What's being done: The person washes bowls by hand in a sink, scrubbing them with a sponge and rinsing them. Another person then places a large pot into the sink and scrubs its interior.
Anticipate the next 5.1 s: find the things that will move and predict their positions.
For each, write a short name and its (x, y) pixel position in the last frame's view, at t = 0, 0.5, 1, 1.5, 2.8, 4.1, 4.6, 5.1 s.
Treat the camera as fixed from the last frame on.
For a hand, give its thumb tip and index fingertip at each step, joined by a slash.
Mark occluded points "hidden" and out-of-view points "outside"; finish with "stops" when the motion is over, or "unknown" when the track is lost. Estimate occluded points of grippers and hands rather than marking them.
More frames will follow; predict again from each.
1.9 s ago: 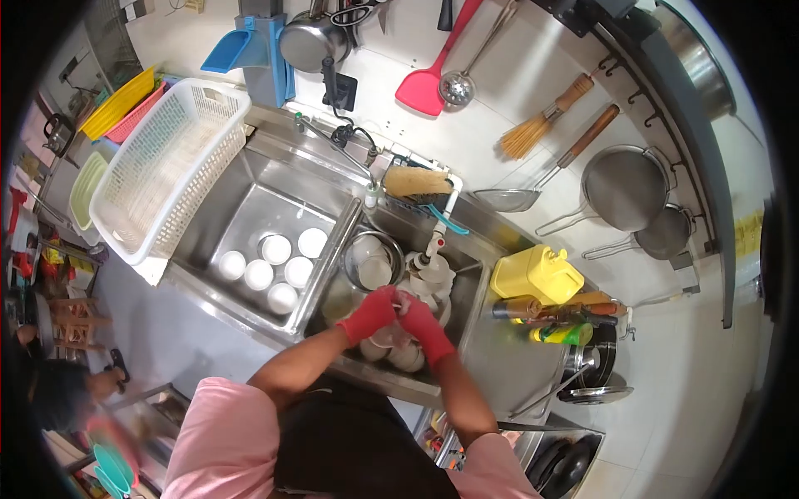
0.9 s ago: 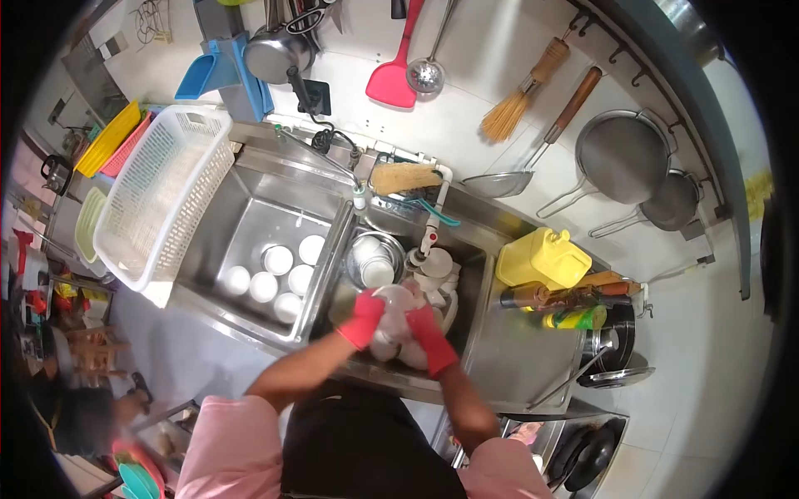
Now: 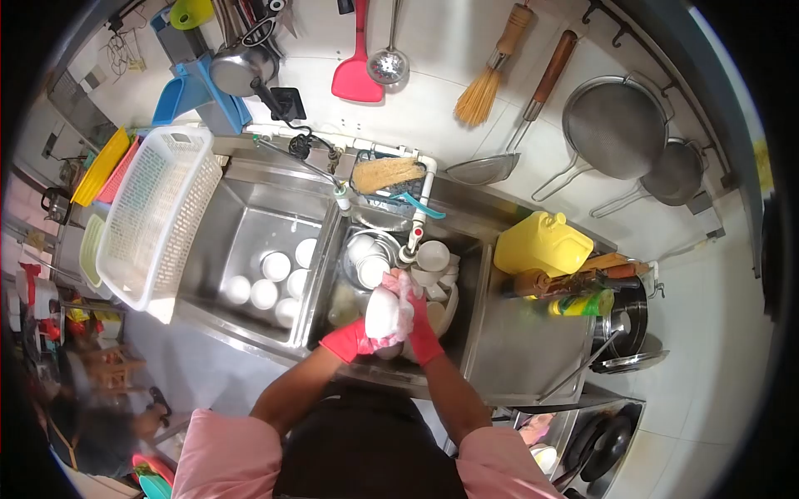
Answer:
white ceramic bowl: (383, 313) (383, 320) (383, 315) (389, 331) (378, 317) (339, 290) (286, 276) (298, 281)
pink soapy sponge cloth: (401, 294) (384, 301) (399, 329) (386, 302) (375, 301) (406, 301) (399, 318) (404, 321)
left hand: (393, 308)/(407, 312) (388, 318)/(399, 323) (386, 313)/(400, 308) (385, 337)/(387, 338) (369, 294)/(369, 288) (326, 287)/(322, 278) (282, 296)/(277, 290) (287, 258)/(284, 252)
right hand: (406, 272)/(393, 269) (381, 298)/(382, 285) (380, 315)/(390, 301) (384, 291)/(372, 284) (377, 295)/(380, 291) (400, 299)/(401, 294) (395, 316)/(393, 310) (403, 318)/(406, 308)

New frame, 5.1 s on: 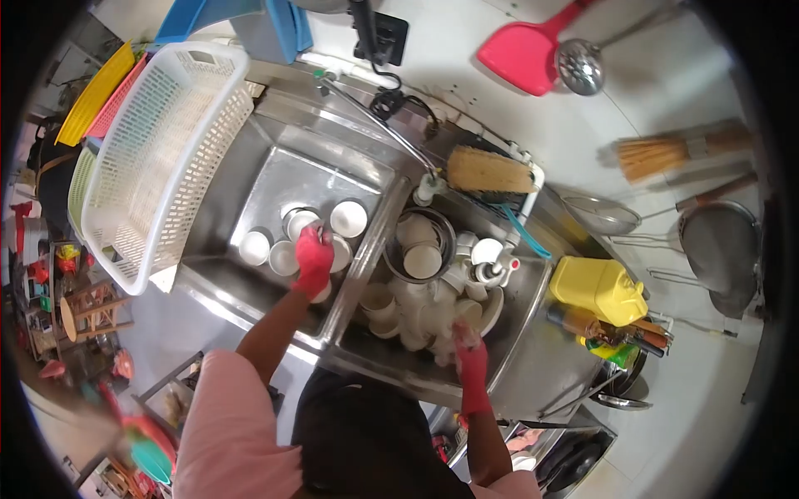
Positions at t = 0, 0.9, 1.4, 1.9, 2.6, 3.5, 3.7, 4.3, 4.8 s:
white ceramic bowl: (416, 232) (420, 233) (430, 310) (418, 309) (421, 327) (440, 316) (436, 301) (440, 311) (439, 302)
pink soapy sponge cloth: (459, 341) (495, 352) (453, 306) (429, 301) (440, 306) (449, 331) (459, 332) (450, 344) (441, 344)
left hand: (329, 235)/(325, 226) (423, 257)/(424, 246) (430, 293)/(424, 286) (419, 292)/(417, 284) (426, 308)/(427, 299) (435, 306)/(449, 297) (423, 297)/(422, 282) (440, 310)/(448, 304) (449, 309)/(438, 287)
right hand: (460, 339)/(463, 326) (491, 355)/(494, 337) (449, 309)/(456, 296) (429, 303)/(433, 301) (424, 312)/(436, 288) (450, 324)/(450, 312) (454, 335)/(460, 318) (439, 326)/(450, 304) (461, 327)/(443, 325)

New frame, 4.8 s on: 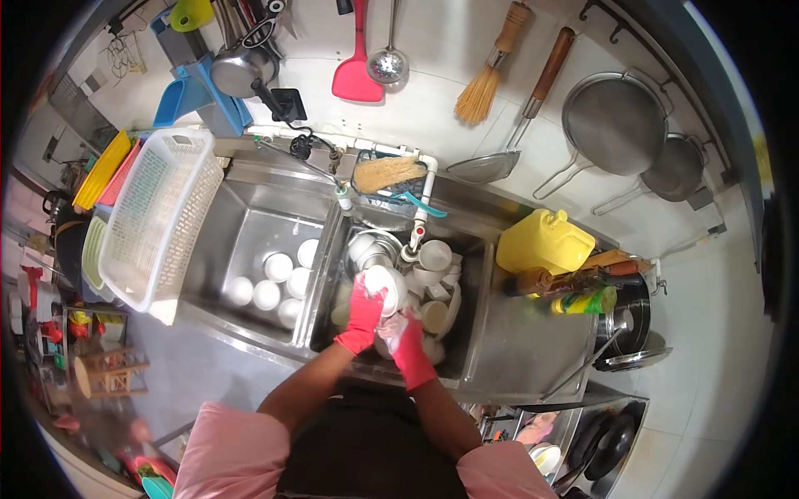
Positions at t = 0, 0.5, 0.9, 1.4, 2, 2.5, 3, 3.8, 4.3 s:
white ceramic bowl: (381, 291) (386, 312) (381, 315) (356, 306) (278, 270) (275, 255) stops
pink soapy sponge cloth: (393, 328) (399, 295) (402, 305) (388, 305) (394, 326) (402, 326) (412, 336) (411, 332) (408, 313)
left hand: (383, 288)/(370, 273) (381, 313)/(381, 303) (381, 320)/(389, 326) (355, 314)/(363, 309) (279, 289)/(273, 287) (290, 262)/(289, 252) (349, 332)/(343, 330) (349, 278)/(349, 267) (372, 294)/(348, 283)
right hand: (407, 309)/(391, 311) (392, 292)/(390, 282) (401, 296)/(396, 296) (389, 296)/(386, 297) (394, 311)/(394, 314) (400, 311)/(398, 313) (417, 326)/(415, 326) (416, 321)/(422, 309) (407, 316)/(414, 301)

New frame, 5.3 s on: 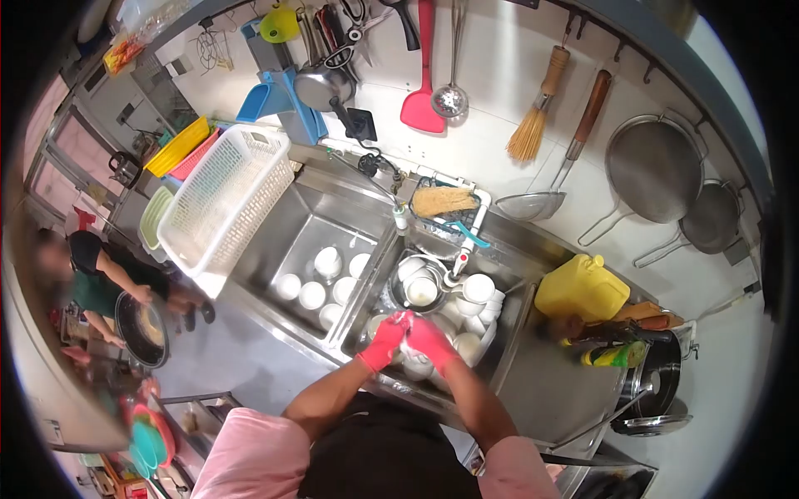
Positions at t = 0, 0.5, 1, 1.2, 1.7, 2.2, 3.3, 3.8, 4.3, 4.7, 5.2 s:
white ceramic bowl: (407, 338) (404, 331) (412, 343) (411, 334) (419, 327) (419, 337) (450, 342) (457, 349) (465, 360) (445, 345) (448, 351)
pink soapy sponge cloth: (406, 322) (411, 325) (414, 317) (428, 339) (431, 341) (432, 349) (459, 364) (469, 370) (476, 337) (467, 362) (474, 349)
left hand: (406, 316)/(410, 315) (398, 311)/(402, 309) (412, 322)/(414, 316) (402, 320)/(402, 311) (409, 325)/(409, 317) (406, 323)/(413, 307) (443, 336)/(447, 320) (450, 342)/(448, 325) (455, 354)/(464, 356) (455, 346)/(460, 345) (453, 361)/(458, 361)
right hand: (408, 319)/(409, 323) (417, 330)/(415, 326) (410, 328)/(403, 314) (413, 330)/(413, 319) (426, 333)/(426, 329) (435, 341)/(433, 341) (459, 353)/(459, 346) (465, 359)/(467, 346) (492, 330)/(469, 326) (471, 362)/(470, 351) (474, 358)/(473, 344)

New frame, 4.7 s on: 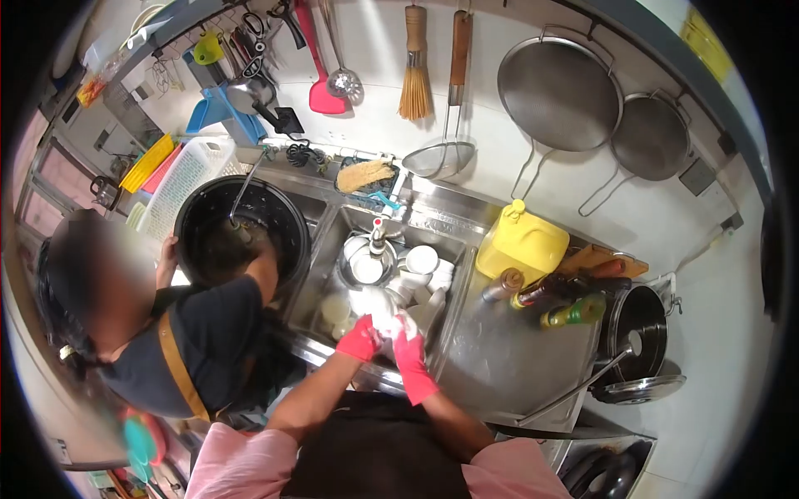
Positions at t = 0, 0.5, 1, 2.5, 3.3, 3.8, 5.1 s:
white ceramic bowl: (373, 309) (373, 314) (387, 332) (398, 310) (391, 316) (389, 320) (305, 235)
pink soapy sponge cloth: (396, 324) (398, 310) (389, 304) (418, 328) (419, 306) (415, 317) (426, 327)
left hand: (385, 311)/(392, 310) (381, 324)/(386, 324) (383, 343)/(389, 343) (384, 294)/(402, 298) (384, 298)/(382, 291) (380, 307)/(378, 302) (324, 246)/(319, 250)
right hand: (398, 323)/(399, 314) (399, 318)/(398, 305) (383, 306)/(377, 294) (416, 301)/(406, 301) (410, 307)/(417, 290) (406, 324)/(414, 308) (416, 327)/(419, 319)

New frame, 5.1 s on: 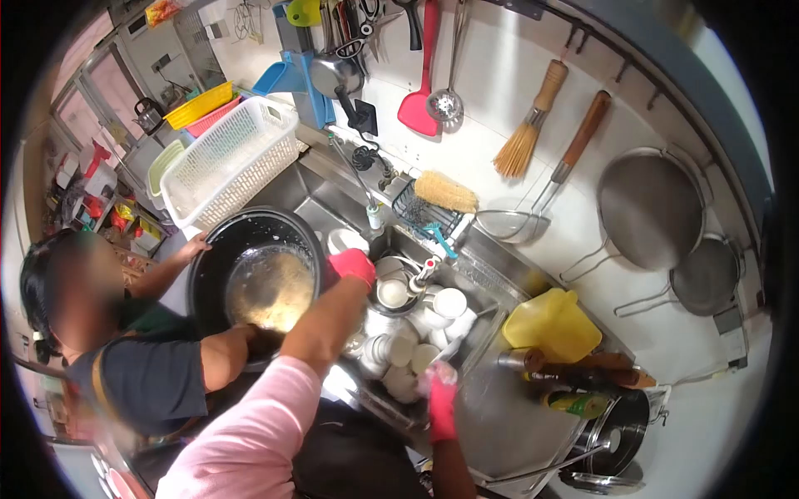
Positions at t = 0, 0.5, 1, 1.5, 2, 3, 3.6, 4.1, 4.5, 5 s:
white ceramic bowl: (392, 293) (392, 293) (392, 293) (392, 293) (393, 293) (374, 319) (398, 350) (402, 351) (408, 347) (406, 360)
pink soapy sponge cloth: (438, 377) (425, 359) (426, 357) (430, 350) (430, 369) (422, 348) (412, 336) (412, 337) (428, 324) (418, 339)
left hand: (363, 264)/(356, 265) (342, 234)/(338, 232) (337, 249)/(337, 248) (349, 208)/(351, 210) (384, 292)/(377, 289) (369, 319)/(368, 318) (399, 336)/(402, 336) (403, 329)/(409, 332) (400, 339)/(404, 328) (409, 341)/(410, 335)
right hand: (428, 373)/(433, 366) (422, 354)/(427, 352) (422, 350)/(426, 350) (427, 347)/(434, 341) (426, 366)/(441, 356) (407, 356)/(433, 331) (402, 335)/(412, 332) (400, 338)/(409, 341) (423, 328)/(440, 311) (404, 357)/(420, 322)

